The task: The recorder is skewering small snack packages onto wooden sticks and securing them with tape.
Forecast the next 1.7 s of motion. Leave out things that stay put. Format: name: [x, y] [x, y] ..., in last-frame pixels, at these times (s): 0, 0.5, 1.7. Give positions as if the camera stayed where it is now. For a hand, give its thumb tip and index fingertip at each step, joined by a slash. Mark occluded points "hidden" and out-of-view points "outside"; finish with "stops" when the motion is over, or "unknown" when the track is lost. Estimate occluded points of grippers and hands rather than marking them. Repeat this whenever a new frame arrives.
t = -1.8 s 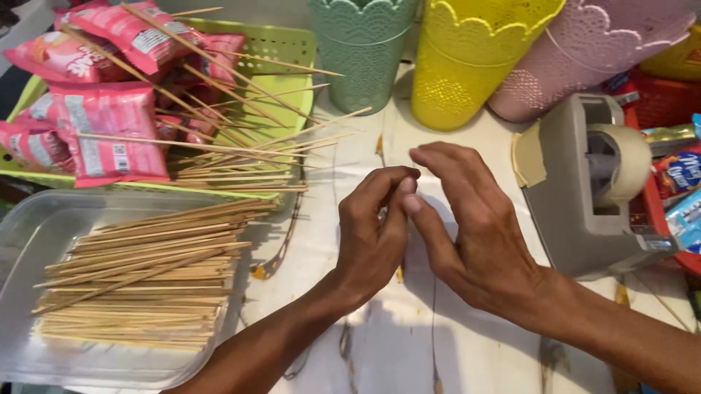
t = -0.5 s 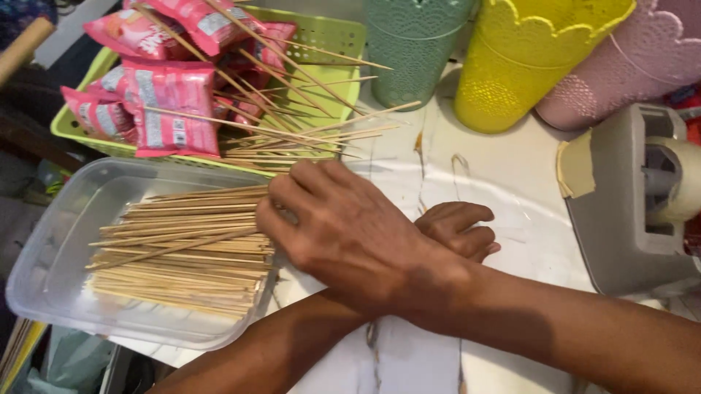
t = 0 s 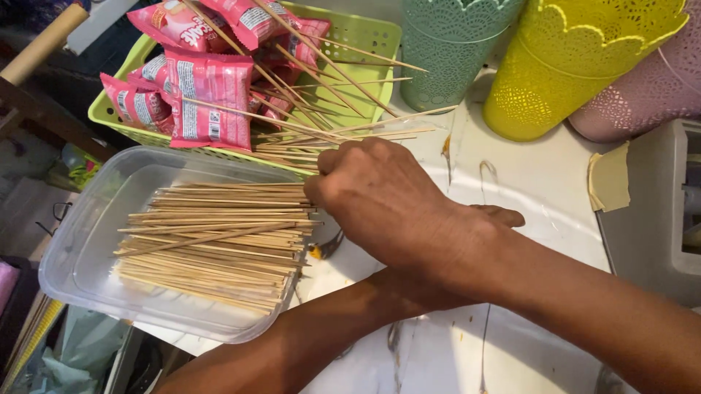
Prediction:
wooden skewer: [246, 205] [347, 139] [439, 155]
left hand: [511, 287]/[523, 234] [517, 269]/[519, 263] [540, 255]/[546, 253]
right hand: [344, 201]/[331, 189] [495, 134]/[469, 119] [536, 155]/[522, 145]

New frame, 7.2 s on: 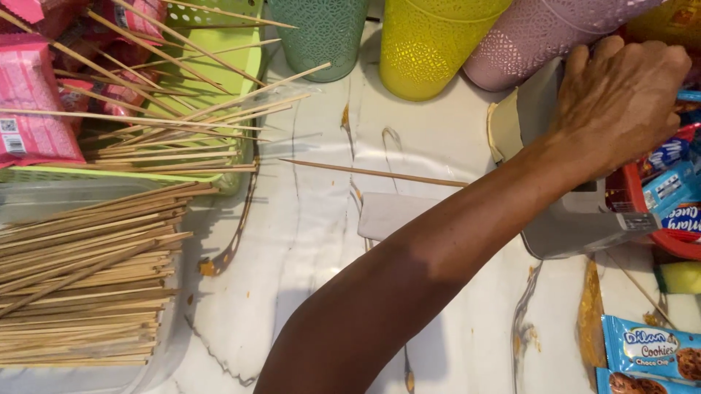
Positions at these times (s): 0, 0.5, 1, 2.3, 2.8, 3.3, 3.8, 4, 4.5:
wooden skewer: [375, 173] [375, 173] [375, 173] [427, 92] [428, 135] [503, 212] [472, 146] [458, 155] [452, 135]
pink snack packet: hidden hidden [606, 114] [414, 225] [446, 230] [430, 205] [414, 144] [398, 140] [378, 119]
folded white tissue: [392, 216] [392, 216] [392, 216] hidden hidden hidden [415, 201] [404, 200] [412, 161]
left hand: [677, 110]/[674, 78] [657, 120]/[668, 101] [458, 149]/[469, 137] [403, 128]/[412, 102] [419, 142]/[421, 127] [377, 229]/[417, 188] [388, 165]/[394, 143] [381, 161]/[382, 152] [366, 143]/[375, 138]

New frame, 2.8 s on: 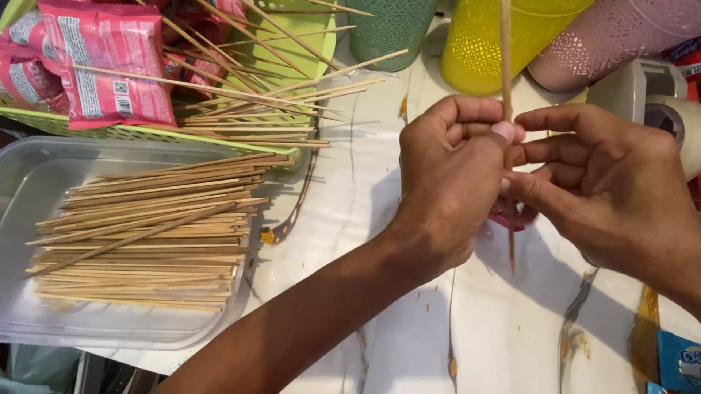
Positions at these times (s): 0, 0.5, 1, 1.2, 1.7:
wooden skewer: [508, 118] [574, 201] [538, 139] [525, 145] [518, 126]
pink snack packet: [513, 214] [494, 191] [493, 127] [475, 123] [458, 101]
folded white tissue: hidden hidden [473, 189] [460, 188] [466, 153]
left hand: [500, 124]/[501, 110] [437, 211]/[481, 174] [462, 146]/[470, 125] [455, 143]/[453, 135] [443, 124]/[448, 121]
right hand: [514, 177]/[522, 123] [574, 188]/[578, 129] [504, 190]/[526, 168] [473, 197]/[506, 150] [463, 173]/[504, 154]

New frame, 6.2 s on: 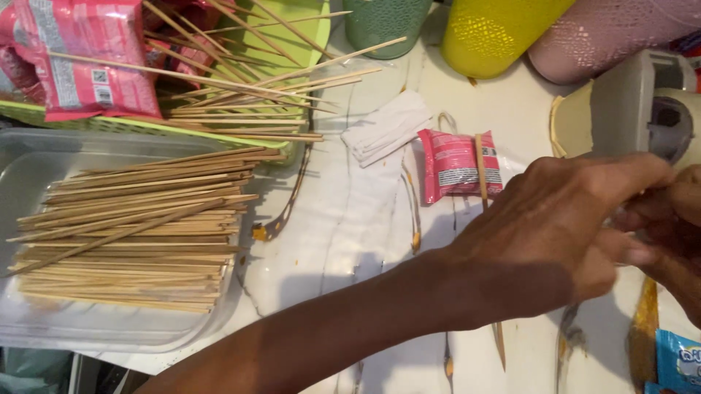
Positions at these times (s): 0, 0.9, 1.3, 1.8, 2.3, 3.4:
wooden skewer: [485, 208] [485, 208] [485, 208] [485, 208] [497, 261] [510, 255]
pink snack packet: [460, 165] [460, 165] [471, 172] [469, 174] [474, 180] [480, 162]
strip of clear tape: hidden [528, 157] [513, 161] [486, 168] [485, 169] [493, 160]
left hand: [654, 247]/[664, 194] [503, 156]/[502, 134] [472, 199]/[465, 110] [452, 198]/[474, 129] [451, 198]/[484, 147] [498, 173]/[455, 114]
right hand: [622, 248]/[635, 215] [563, 151]/[564, 147] [543, 157]/[543, 152] [506, 170]/[504, 167] [499, 161]/[499, 162] [510, 157]/[515, 149]

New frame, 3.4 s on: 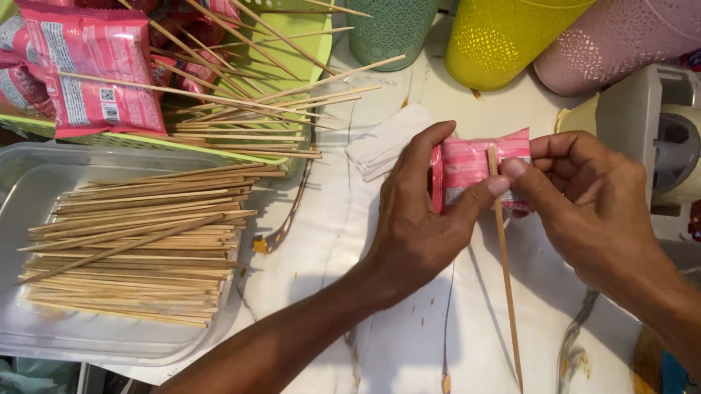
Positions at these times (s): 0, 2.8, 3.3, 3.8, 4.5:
wooden skewer: [507, 271] hidden hidden hidden outside
pink snack packet: [480, 172] hidden outside outside outside
left hand: [497, 184]/[453, 124] [360, 114]/[334, 91] [161, 106]/[105, 71] [50, 21]/outside [66, 9]/outside

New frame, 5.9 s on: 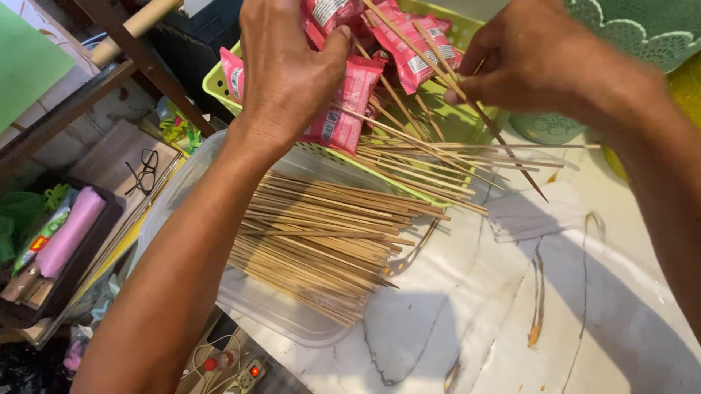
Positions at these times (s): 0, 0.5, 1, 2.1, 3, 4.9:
wooden skewer: [449, 82] [438, 53] [440, 39] [499, 52] stops
pink snack packet: [331, 15] [346, 17] [376, 36] stops
pink snack packet on a skewer: [421, 50] [403, 42] [419, 66] [427, 62] stops
wooden skewer: hidden hidden hidden hidden [324, 155] [649, 318]
left hand: [339, 32]/outside [367, 40]/outside [397, 73]/outside [619, 252]/[575, 237] [686, 260]/[620, 228] [589, 331]/[613, 333]
right hand: [462, 91]/[472, 76] [438, 43]/[456, 55] [445, 77]/[455, 55] [376, 207]/[378, 199] [611, 197]/[561, 229] unknown

